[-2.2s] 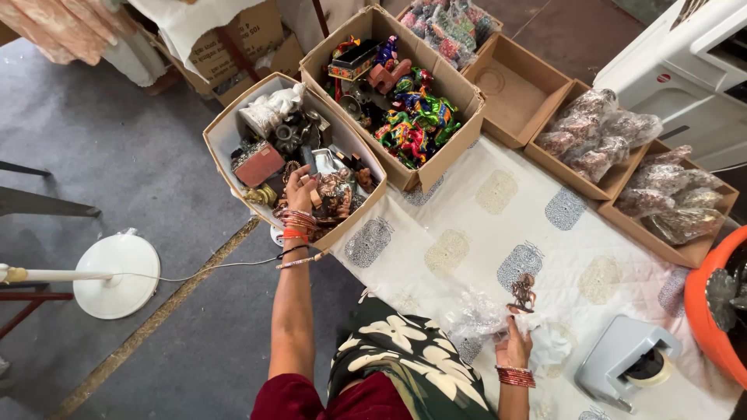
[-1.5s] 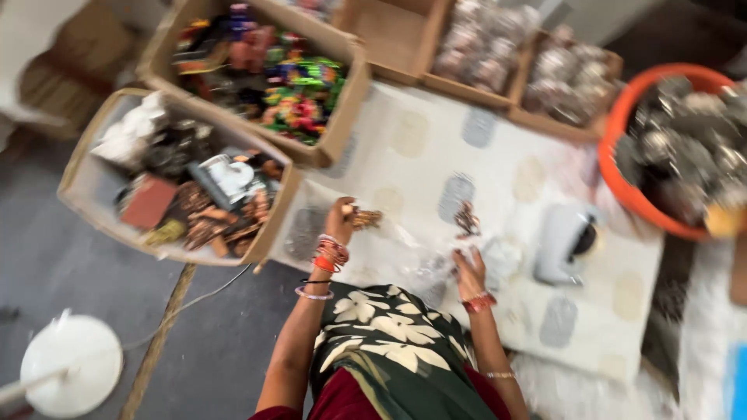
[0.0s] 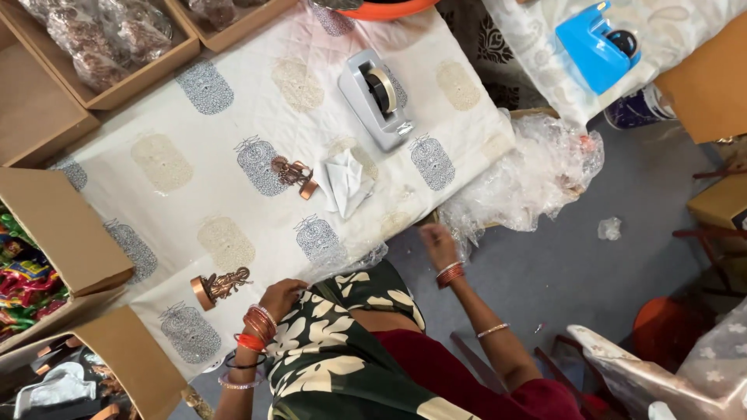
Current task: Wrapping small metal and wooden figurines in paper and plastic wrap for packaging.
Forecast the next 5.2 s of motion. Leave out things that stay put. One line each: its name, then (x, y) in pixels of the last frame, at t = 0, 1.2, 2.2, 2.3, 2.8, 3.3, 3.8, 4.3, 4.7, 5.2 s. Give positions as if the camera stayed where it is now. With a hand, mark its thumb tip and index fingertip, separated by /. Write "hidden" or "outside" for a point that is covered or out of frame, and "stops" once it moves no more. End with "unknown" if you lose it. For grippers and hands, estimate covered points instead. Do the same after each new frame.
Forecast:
copper figurine with round base: (294, 176) (294, 176) (294, 176) (294, 176) (304, 177) (306, 170) (307, 168) (310, 168) (310, 173) (338, 153)
clear plastic wrap sheet: hidden (444, 220) (313, 218) (303, 220) (256, 202) (257, 200) (258, 203) (259, 206) (259, 206) (278, 198)
crumpled clear plastic piece: (354, 261) (426, 271) stops
left hand: (298, 294)/(305, 287) (419, 215)/(433, 199) (259, 172)/(259, 171) (256, 171)/(257, 172) (197, 155)/(175, 149) (254, 203)/(242, 218) (246, 224)/(241, 227) (277, 232)/(245, 214) (273, 220)/(251, 204) (248, 202)/(209, 190)
right hand: (422, 231)/(423, 230) (453, 230)/(444, 221) (475, 205)/(469, 191) (429, 191)/(429, 176) (298, 196)/(299, 197) (283, 187)/(288, 190) (284, 188)/(293, 194) (305, 187)/(314, 177) (303, 197)/(308, 168) (327, 174)/(340, 153)

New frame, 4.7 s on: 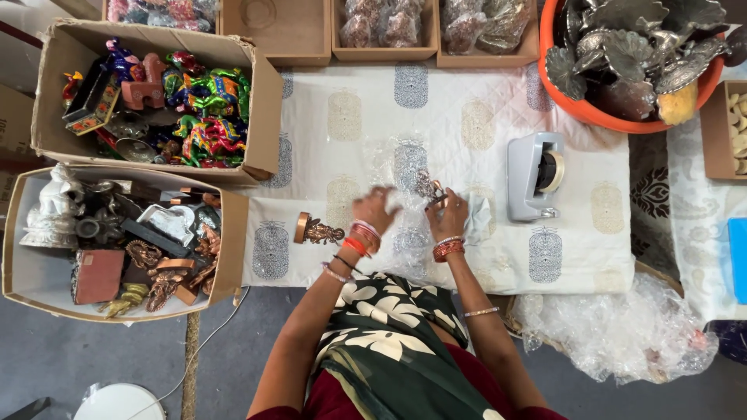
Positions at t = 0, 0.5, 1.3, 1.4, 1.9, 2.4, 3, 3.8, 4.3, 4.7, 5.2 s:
copper figurine with round base: (432, 191) (463, 191) (479, 199) (467, 197) (418, 192) (470, 203) (414, 193) (391, 201) (409, 192) (382, 198) (378, 185)
clear plastic wrap sheet: (399, 192) (409, 195) (405, 207) (402, 207) (367, 185) (367, 172) (370, 182) (347, 186) (364, 189) stops
left hand: (403, 210)/(393, 187) (386, 183)/(365, 156) (383, 198)/(373, 186) (382, 197)/(370, 190) (334, 158)/(331, 135) (410, 192)/(418, 169) (382, 218)/(391, 216) (316, 167)/(286, 146) (365, 161)/(351, 155) (371, 157)/(355, 154) (356, 147)/(354, 149)
right hand: (429, 208)/(451, 188) (458, 202)/(480, 193) (486, 207)/(519, 193) (482, 202)/(502, 186) (432, 186)/(434, 174) (495, 193)/(498, 186) (421, 175)/(412, 167) (390, 179)/(382, 174) (419, 182)/(405, 172) (401, 201)/(393, 196) (377, 203)/(373, 191)

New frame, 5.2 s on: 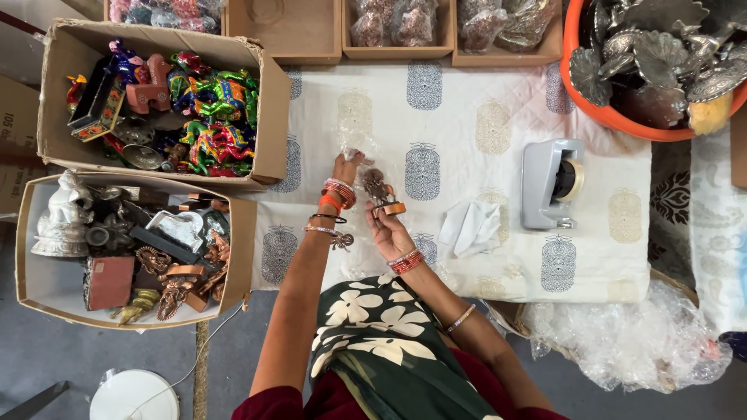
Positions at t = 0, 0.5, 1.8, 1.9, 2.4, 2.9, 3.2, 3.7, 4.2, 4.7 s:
copper figurine with round base: (382, 192) (382, 194) (391, 193) (388, 193) (392, 194) (395, 195) (395, 195) (397, 197) (397, 195) (405, 194)
clear plastic wrap sheet: (372, 197) (373, 198) (397, 207) (399, 207) (396, 209) (400, 209) (400, 208) (403, 206) (404, 207) (410, 203)
left hand: (360, 153)/(357, 153) (353, 154)/(352, 158) (415, 233)/(414, 228) (420, 236)/(418, 215) (428, 272)/(432, 263) (395, 236)/(398, 202) (386, 247)/(384, 218) (394, 231)/(374, 190) (397, 231)/(393, 203) (394, 203)/(405, 206)
right hand: (381, 212)/(377, 199) (379, 216)/(381, 207) (410, 237)/(408, 229) (422, 242)/(419, 227) (410, 210)/(404, 195) (413, 214)/(417, 186) (417, 214)/(420, 186) (412, 217)/(432, 194) (412, 215)/(415, 202) (395, 236)/(387, 222)

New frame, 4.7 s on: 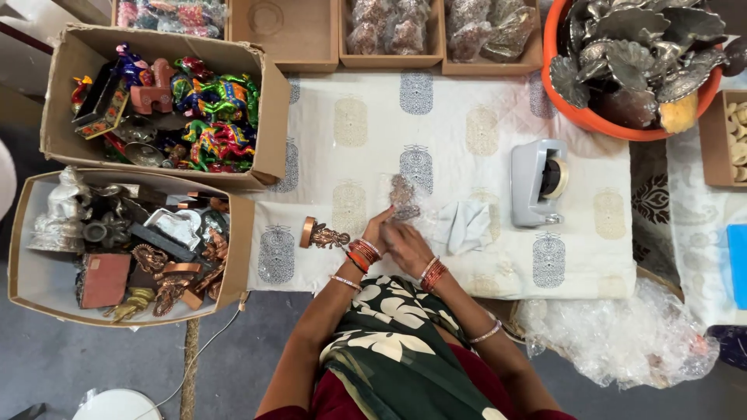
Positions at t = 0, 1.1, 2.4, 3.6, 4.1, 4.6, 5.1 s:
copper figurine with round base: (403, 198) (410, 209) (404, 205) (406, 206) (403, 207) (408, 214) (409, 210)
clear plastic wrap sheet: (407, 208) (410, 223) (406, 217) (408, 217) (404, 219) (408, 221) (411, 218)
left hand: (392, 208)/(402, 211) (394, 234)/(382, 224) (395, 241)/(410, 223) (397, 188)/(387, 181) (393, 207)/(383, 196) (406, 209)/(412, 203) (417, 237)/(416, 223)
right hand: (393, 239)/(385, 226) (435, 228)/(435, 224) (423, 238)/(414, 217) (408, 239)/(410, 219) (401, 246)/(396, 221) (402, 242)/(401, 224) (426, 210)/(415, 192)

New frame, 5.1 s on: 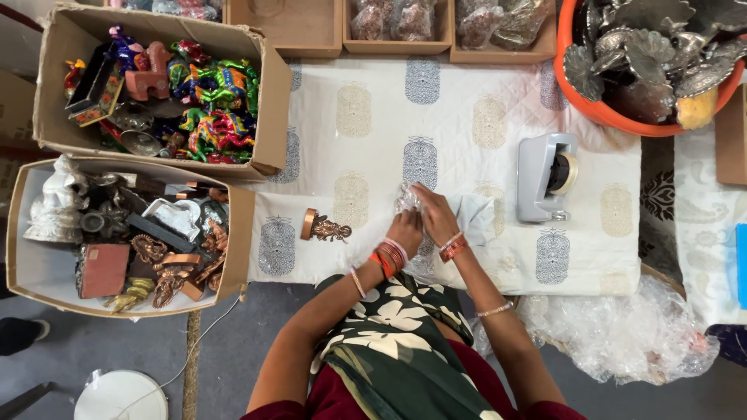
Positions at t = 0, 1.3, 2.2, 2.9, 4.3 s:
left hand: (416, 231)/(416, 216) (399, 236)/(404, 226) (407, 229)/(389, 186) (392, 220)/(400, 169) (393, 231)/(399, 224)
right hand: (426, 203)/(415, 186) (426, 232)/(409, 221) (418, 227)/(410, 215) (408, 218)/(410, 215) (421, 230)/(413, 225)

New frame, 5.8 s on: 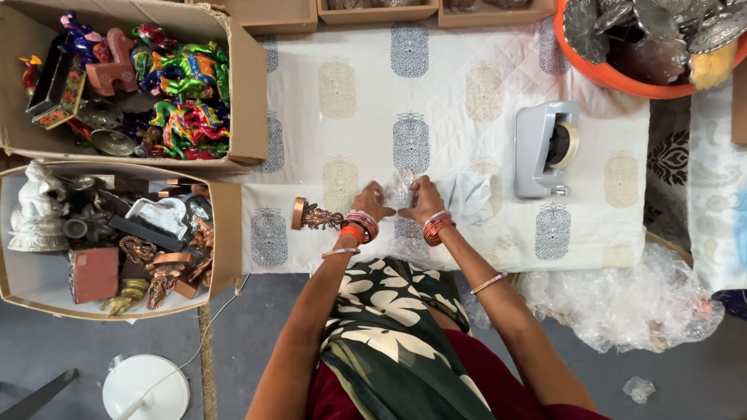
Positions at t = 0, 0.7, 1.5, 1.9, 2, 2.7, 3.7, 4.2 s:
copper figurine with round base: (399, 191) (397, 188) (394, 183) (394, 183) (394, 183) (389, 183) (396, 160) (404, 163)
clear plastic wrap sheet: (400, 204) (398, 196) (394, 196) (395, 198) (392, 197) (389, 187) (396, 164) (404, 166)
left hand: (394, 213)/(385, 199) (394, 207)/(377, 180) (385, 216)/(385, 203) (377, 213)/(384, 204) (378, 213)/(384, 203) (381, 214)/(380, 199) (385, 176)/(385, 165) (392, 179)/(392, 166)
right hand: (397, 214)/(414, 188) (393, 211)/(407, 180) (406, 214)/(400, 204) (412, 211)/(399, 202) (410, 210)/(398, 202) (396, 199)/(405, 190) (426, 187)/(431, 164) (409, 191)/(411, 178)

